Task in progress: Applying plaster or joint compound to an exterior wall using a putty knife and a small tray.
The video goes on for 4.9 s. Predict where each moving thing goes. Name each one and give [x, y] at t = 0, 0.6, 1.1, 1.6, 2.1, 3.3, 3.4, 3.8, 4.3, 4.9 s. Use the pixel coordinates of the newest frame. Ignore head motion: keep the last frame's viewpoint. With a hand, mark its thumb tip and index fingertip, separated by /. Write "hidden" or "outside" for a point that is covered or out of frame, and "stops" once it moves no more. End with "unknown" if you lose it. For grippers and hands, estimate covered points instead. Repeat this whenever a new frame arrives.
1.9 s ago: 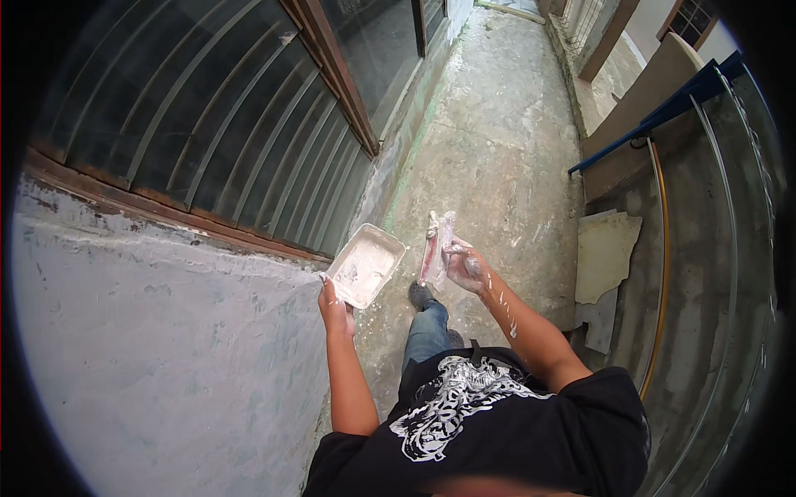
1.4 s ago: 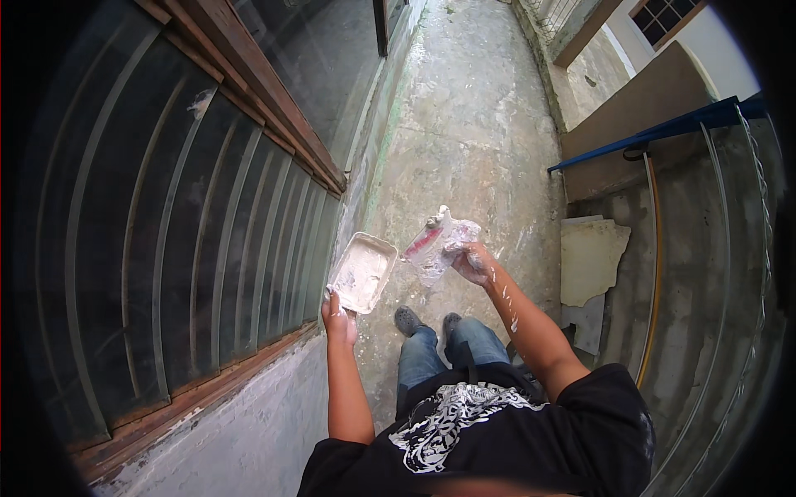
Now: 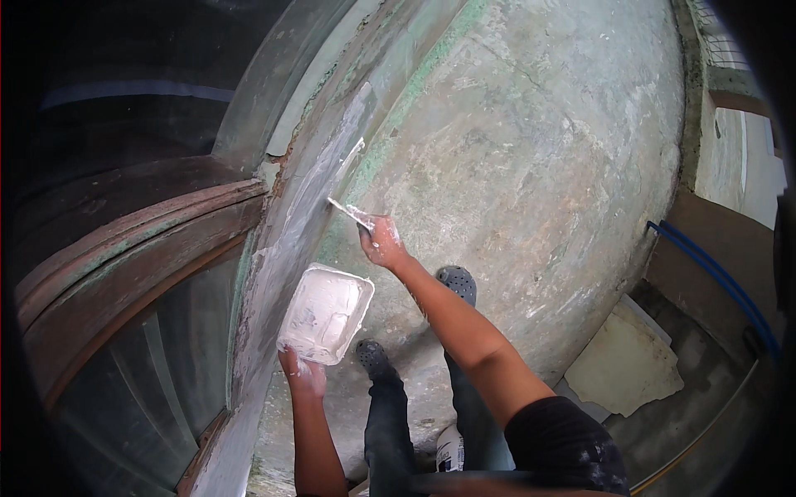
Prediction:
white rectangular plaster tray: [325, 314] [316, 304] [325, 281] [332, 264] [330, 265] [341, 268] [347, 272] stops
plaster-coated flat red scraper: [352, 214] [342, 195] [400, 140] [386, 155] [368, 143] [406, 118] [403, 120] [381, 144] [378, 147] [365, 156]
left hand: [286, 344]/[290, 322] [273, 333]/[280, 313] [279, 306]/[291, 285] [281, 281]/[296, 264] [285, 278]/[296, 263] [282, 275]/[305, 258] [287, 285]/[308, 267] stops
right hand: [364, 228]/[364, 217] [351, 210]/[346, 195] [394, 155]/[399, 154] [392, 172]/[388, 163] [367, 156]/[375, 150] [403, 126]/[402, 126] [395, 136]/[395, 137] [391, 153]/[399, 142] [389, 150]/[381, 135] [374, 168]/[362, 154]

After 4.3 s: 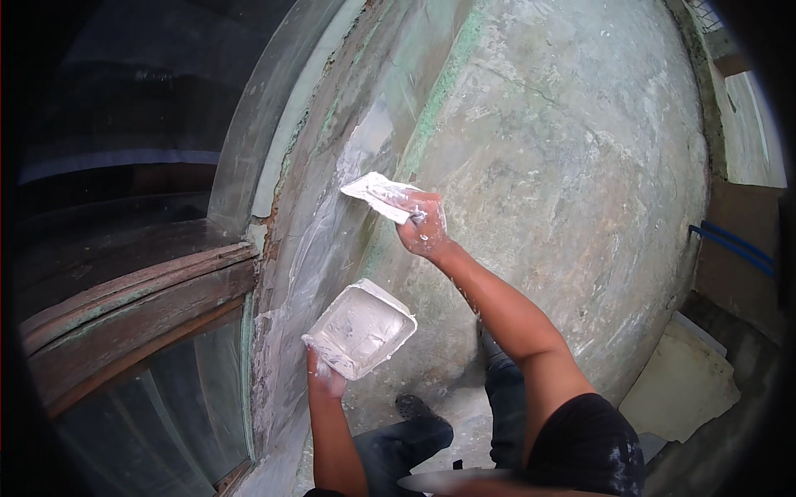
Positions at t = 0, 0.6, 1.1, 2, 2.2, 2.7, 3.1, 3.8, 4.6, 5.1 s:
white rectangular plaster tray: [361, 329] [363, 333] [368, 322] [350, 324] [354, 318] [366, 302] [354, 309] [350, 324] [354, 331] [343, 371]
plaster-coated flat red scraper: [383, 196] [371, 208] [424, 127] [386, 221] [439, 210] [414, 148] [384, 236] [380, 235] [370, 263] [368, 219]
right hand: [395, 199]/[384, 183] [382, 219]/[366, 206] [426, 144]/[421, 134] [395, 234]/[395, 227] [447, 222]/[448, 216] [423, 165]/[420, 163] [390, 248]/[389, 235] [380, 254]/[383, 242] [386, 280]/[381, 266] [376, 241]/[370, 223]

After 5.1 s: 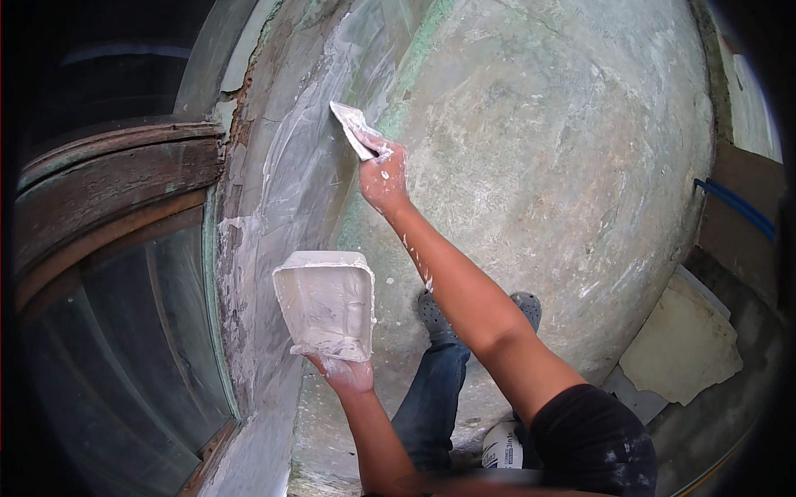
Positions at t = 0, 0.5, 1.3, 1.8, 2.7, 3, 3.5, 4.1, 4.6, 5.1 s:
white rectangular plaster tray: [327, 304] [313, 296] [337, 285] [333, 276] [335, 255] [330, 259] [302, 301] [311, 313] [324, 312] [317, 307]
plaster-coated flat red scraper: [356, 129] [384, 165] [413, 123] [411, 124] [408, 125] [375, 133] [358, 192] [331, 243] [340, 191] [368, 144]
left hand: [294, 348]/[305, 308] [295, 342]/[305, 304] [303, 328]/[315, 294] [302, 316]/[318, 283] [300, 295]/[318, 262] [290, 305]/[303, 268] [287, 350]/[294, 309] [275, 357]/[288, 322] [285, 354]/[300, 318] [279, 347]/[298, 311]
right hand: [365, 153]/[358, 134] [392, 183]/[389, 174] [411, 143]/[408, 141] [361, 237]/[354, 222] [403, 137]/[412, 135] [371, 158]/[373, 147] [372, 209]/[376, 195] [346, 262]/[342, 250] [337, 221]/[337, 205] [377, 166]/[373, 152]

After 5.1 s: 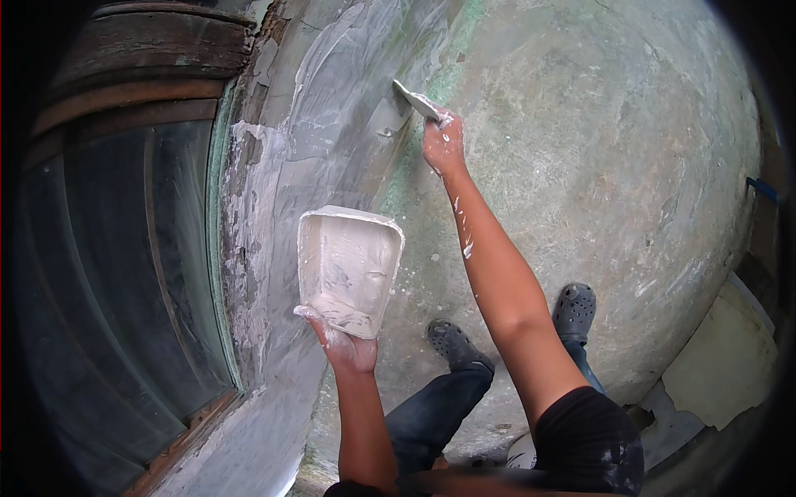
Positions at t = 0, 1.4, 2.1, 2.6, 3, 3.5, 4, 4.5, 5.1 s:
white rectangular plaster tray: [348, 271] [337, 282] [330, 274] [354, 314] hidden hidden hidden hidden hidden
plaster-coated flat red scraper: [419, 102] [395, 171] [422, 146] [538, 209] hidden hidden hidden hidden hidden
left hand: [296, 311]/[326, 275] [293, 319]/[318, 285] [289, 312]/[315, 280] [297, 355]/[326, 312] unknown
right hand: [428, 125]/[423, 112] [411, 175]/[407, 166] [417, 170]/[409, 156] [545, 228]/[550, 196] unknown

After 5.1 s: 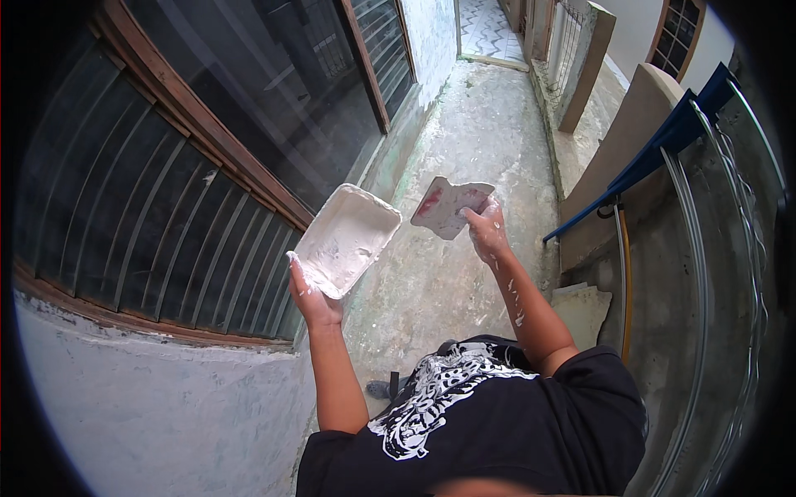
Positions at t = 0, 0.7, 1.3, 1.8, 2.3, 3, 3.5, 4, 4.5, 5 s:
white rectangular plaster tray: [346, 240] [381, 240] [351, 238] [353, 244] [359, 245] [363, 256] [381, 253] [374, 251] [374, 250] [362, 265]
plaster-coated flat red scraper: [449, 207] [459, 190] [450, 219] [430, 168] [431, 178] [411, 235] [439, 229] [456, 186] [451, 185] [377, 215]
left hand: [292, 258]/[310, 241] [322, 255]/[341, 247] [294, 259]/[311, 241] [292, 255]/[309, 243] [302, 257]/[319, 251] [311, 267]/[330, 263] [328, 262]/[346, 261] [320, 263]/[337, 254] [317, 264]/[336, 255] [306, 260]/[324, 257]
right hand: [460, 211]/[457, 194] [468, 177]/[464, 151] [460, 219]/[447, 197] [462, 175]/[450, 149] [451, 189]/[455, 158] [431, 253]/[413, 235] [449, 246]/[439, 231] [478, 177]/[470, 163] [466, 189]/[466, 166] [398, 222]/[366, 212]

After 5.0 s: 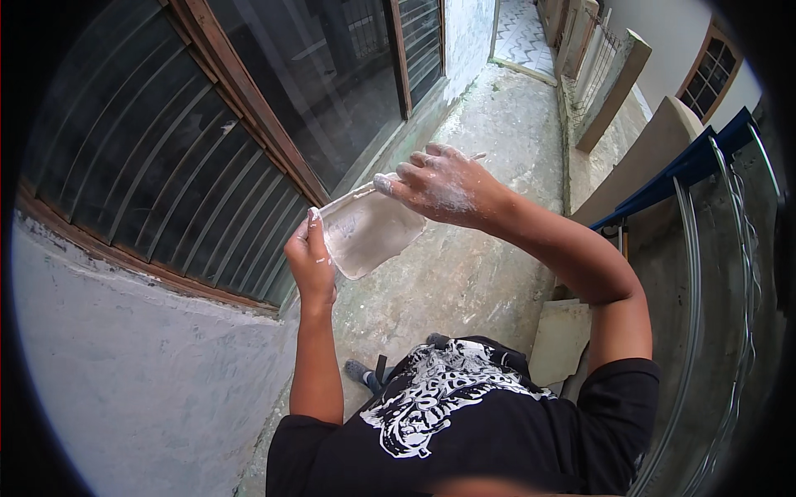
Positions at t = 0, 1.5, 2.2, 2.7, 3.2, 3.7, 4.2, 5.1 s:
white rectangular plaster tray: [369, 231] [337, 221] [321, 215] [313, 208] [320, 207] [330, 215] [336, 223] [316, 230]
plaster-coated flat red scraper: [396, 181] [374, 248] [386, 213] [371, 223] [375, 227] [374, 245] [372, 260] [404, 234]
left hand: [314, 216]/[332, 218] [292, 218]/[305, 218] [296, 231]/[287, 216] [288, 226]/[280, 212] [298, 229]/[287, 213] [301, 229]/[294, 215] [294, 232]/[297, 216] [270, 249]/[279, 238]
right hand: [414, 193]/[385, 176] [373, 229]/[371, 215] [391, 203]/[388, 186] [378, 207]/[377, 194] [373, 210]/[380, 197] [372, 227]/[376, 217] [362, 242]/[361, 236] [406, 219]/[405, 207]

